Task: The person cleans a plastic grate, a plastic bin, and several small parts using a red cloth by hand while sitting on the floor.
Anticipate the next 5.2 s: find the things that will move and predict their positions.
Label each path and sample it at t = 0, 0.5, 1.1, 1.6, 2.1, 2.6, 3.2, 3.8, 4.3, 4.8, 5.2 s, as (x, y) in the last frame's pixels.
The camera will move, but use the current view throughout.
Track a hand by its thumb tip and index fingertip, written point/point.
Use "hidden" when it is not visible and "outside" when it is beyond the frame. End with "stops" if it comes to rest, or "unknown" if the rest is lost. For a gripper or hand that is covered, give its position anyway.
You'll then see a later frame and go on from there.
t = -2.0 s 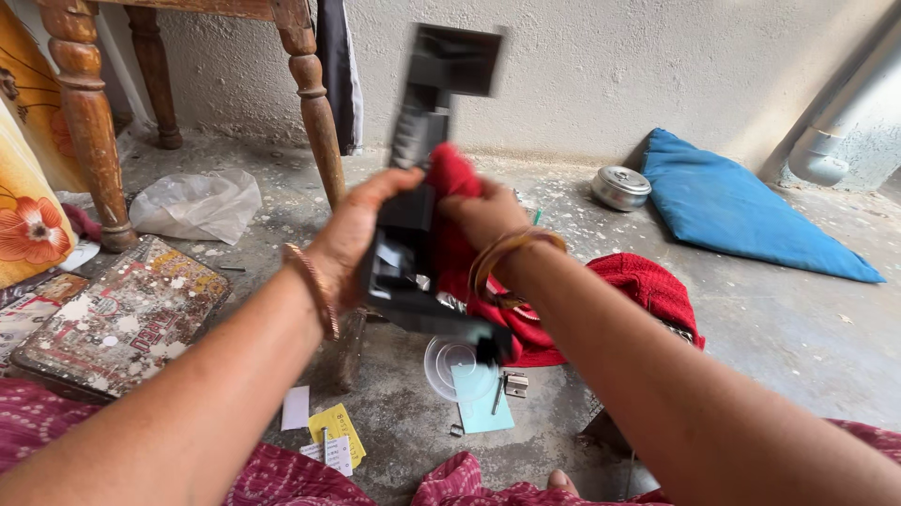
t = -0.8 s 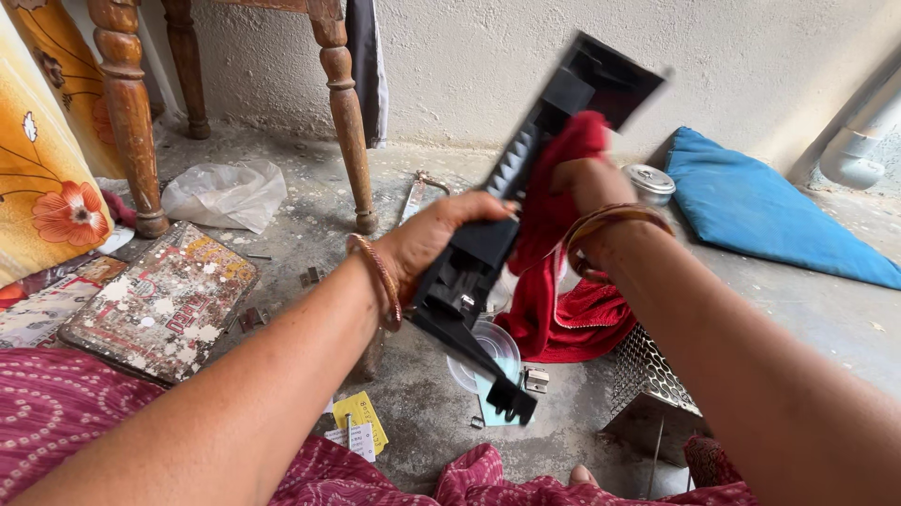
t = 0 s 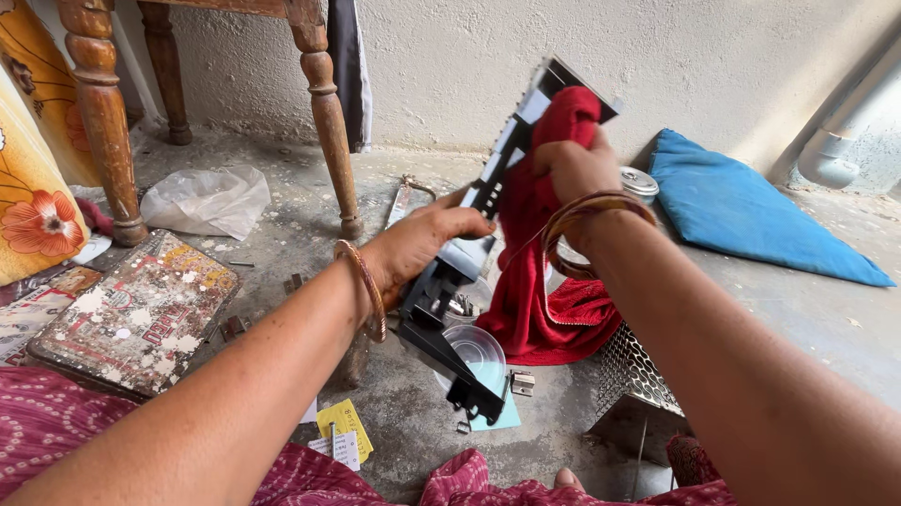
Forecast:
black ribbed plastic part: (479, 225) (397, 177) (452, 180) (387, 161) (408, 171) (455, 194) (469, 200) (464, 199) (385, 155) (478, 172) (481, 170)
red cloth: (532, 253) (505, 306) (523, 258) (509, 288) (531, 310) (518, 291) (512, 275) (516, 271) (508, 260) (526, 303) (559, 290)
left hand: (486, 227)/(496, 219) (411, 174)/(415, 160) (446, 165)/(456, 193) (396, 152)/(404, 174) (424, 163)/(447, 178) (465, 188)/(467, 210) (468, 203)/(473, 221) (453, 196)/(467, 210) (400, 162)/(407, 176) (462, 216)/(439, 139) (474, 188)/(470, 195)
right hand: (540, 161)/(550, 133) (427, 229)/(427, 235) (523, 168)/(521, 159) (482, 226)/(474, 209) (465, 252)/(450, 242) (484, 203)/(490, 185) (503, 182)/(505, 162) (502, 195)/(501, 182) (499, 195)/(490, 203) (467, 165)/(469, 179) (520, 130)/(531, 173)

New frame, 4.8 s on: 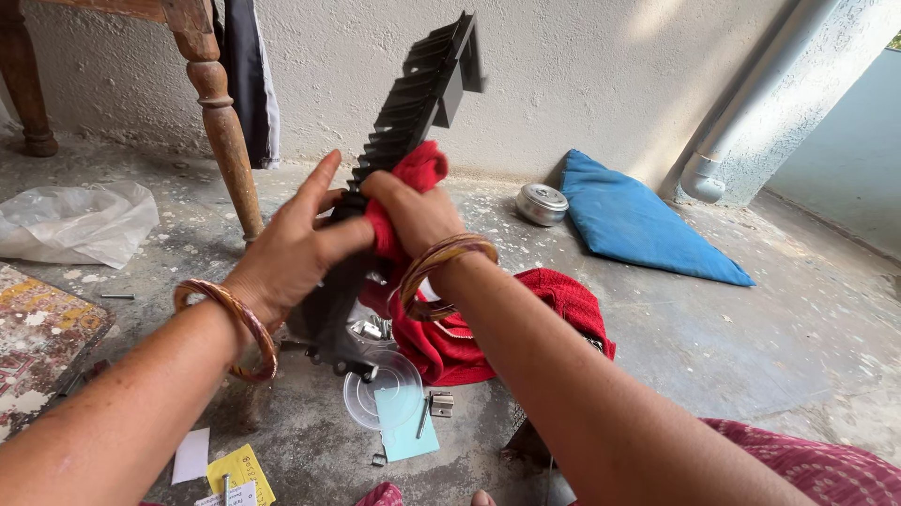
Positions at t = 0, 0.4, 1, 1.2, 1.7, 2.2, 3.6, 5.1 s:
black ribbed plastic part: (380, 190) (383, 187) (359, 242) (416, 241) (404, 150) (431, 213) (367, 178) (363, 177)
red cloth: (436, 323) (470, 307) (434, 312) (468, 287) (442, 286) (473, 252) (433, 303) (429, 321)
left hand: (361, 238)/(338, 155) (372, 208)/(373, 214) (373, 229)/(372, 208) (412, 277)/(408, 233) (411, 198)/(388, 151) (426, 228)/(412, 212) (366, 175)/(365, 190) (353, 178)/(353, 186)
right hand: (366, 183)/(373, 197) (420, 147)/(439, 189) (362, 204)/(351, 171) (452, 160)/(459, 148) (433, 227)/(446, 194) (478, 196)/(492, 167) (420, 260)/(418, 228) (386, 267)/(379, 239)

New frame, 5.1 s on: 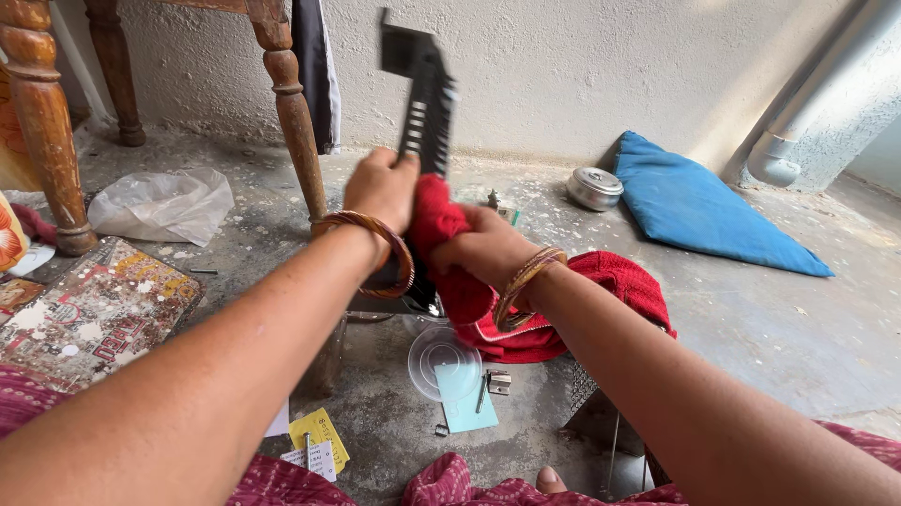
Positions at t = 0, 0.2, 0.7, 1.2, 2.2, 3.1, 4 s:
black ribbed plastic part: (422, 162) (402, 164) (498, 197) (427, 147) (483, 229) (510, 231) (517, 223)
red cloth: (486, 302) (482, 269) (533, 267) (505, 275) (525, 286) (527, 281) (541, 278)
left hand: (414, 162)/(412, 170) (397, 149)/(392, 166) (505, 214)/(481, 206) (426, 144)/(404, 140) (528, 183)/(468, 175) (511, 237)/(508, 248) (524, 221)/(525, 233)
right hand: (446, 249)/(437, 222) (480, 216)/(480, 192) (533, 206)/(543, 174) (511, 221)/(505, 228) (558, 132)/(505, 156) (564, 181)/(556, 177) (565, 180)/(573, 160)

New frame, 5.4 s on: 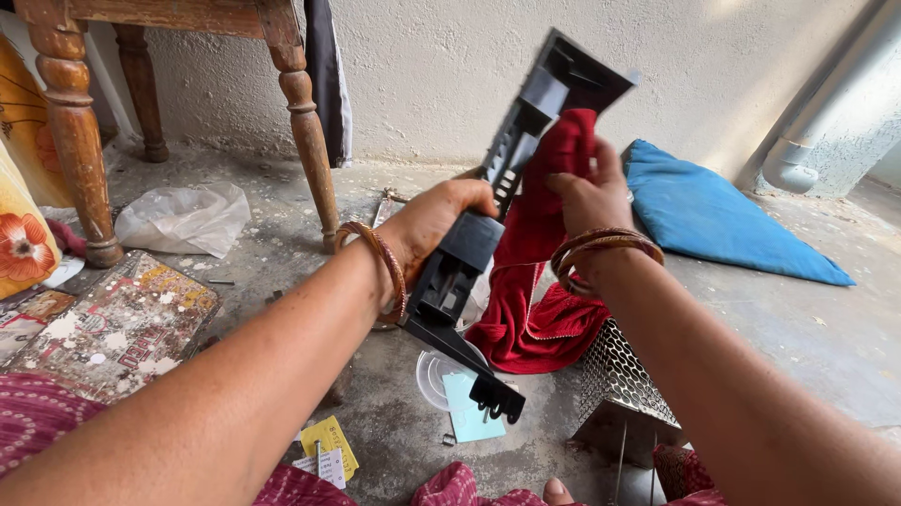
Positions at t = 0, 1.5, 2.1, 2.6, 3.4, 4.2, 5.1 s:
black ribbed plastic part: (493, 211) (489, 214) (481, 220) (405, 167) outside (408, 174) (419, 305)
red cloth: (532, 253) (510, 306) (519, 269) (495, 250) (645, 55) (671, 95) (465, 208)
left hand: (490, 202)/(487, 217) (491, 211)/(498, 222) (480, 210)/(489, 215) (423, 143)/(417, 112) outside (418, 121)/(362, 91) (378, 267)/(332, 228)
right hand: (553, 180)/(570, 145) (512, 229)/(500, 195) (537, 196)/(547, 166) (519, 191)/(502, 176) outside outside (430, 101)/(439, 125)

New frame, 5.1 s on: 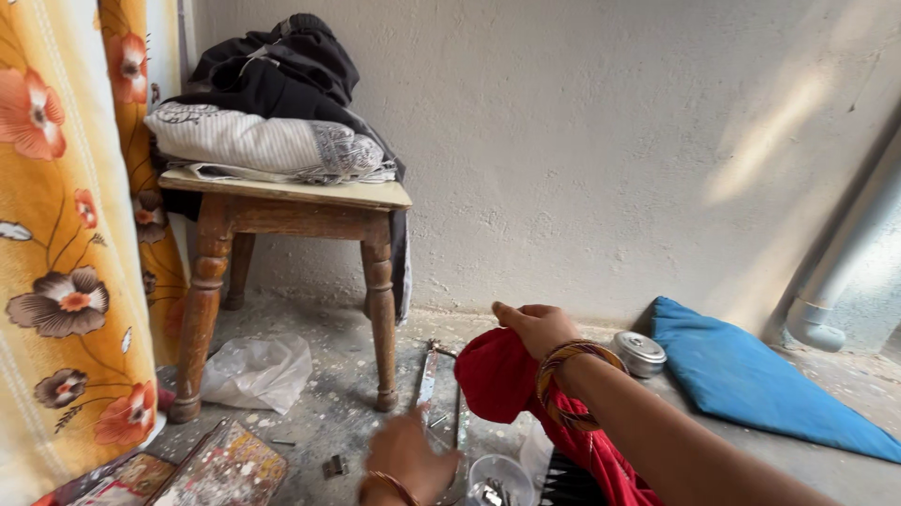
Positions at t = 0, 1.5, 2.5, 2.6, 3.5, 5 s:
red cloth: (535, 401) outside (604, 503) outside (704, 403) (663, 482)
red and white printed tin: (124, 486) outside outside stops
left hand: (463, 459)/(416, 412) outside/(149, 482) outside outside outside outside
right hand: (506, 312)/(508, 323) outside outside outside (798, 281)/(789, 283) outside/(725, 484)

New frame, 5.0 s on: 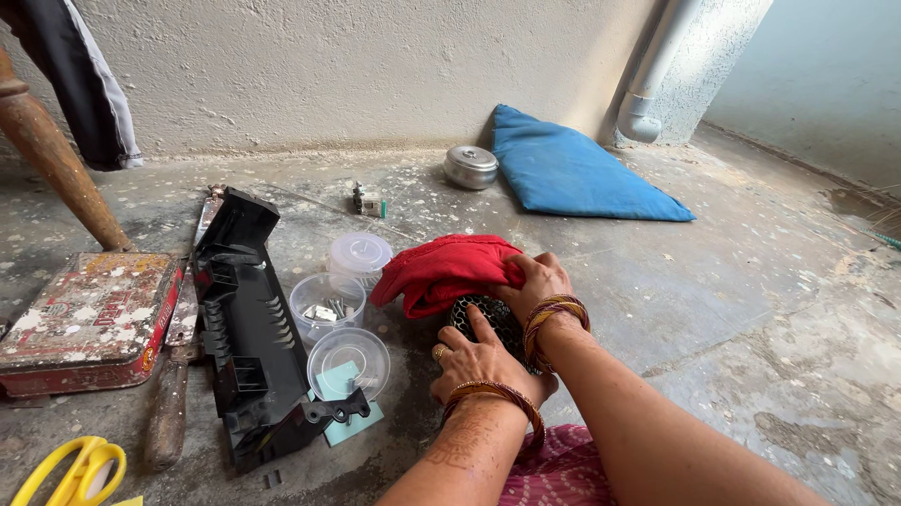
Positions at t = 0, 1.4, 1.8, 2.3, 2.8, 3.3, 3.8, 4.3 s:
red cloth: (450, 271) (568, 123) (398, 228) (335, 287) (359, 323) (353, 321) (370, 298) (365, 256)
perforated metal mesh grate: (490, 326) (438, 249) (240, 226) (234, 255) (258, 281) (257, 283) (240, 280) (232, 278)
left hand: (554, 384)/(462, 305) (368, 282)/(371, 165) (112, 346)/(104, 166) (66, 424)/(27, 251) (90, 437)/(55, 287) (94, 443)/(74, 298) (98, 442)/(67, 301) (104, 385)/outside
right hand: (491, 291)/(508, 258) (645, 97)/(661, 84) (395, 157)/(410, 184) (199, 173)/(276, 162) (214, 251)/(228, 193) (240, 232)/(243, 208) (319, 126)/(347, 136) (411, 71)/(408, 99)

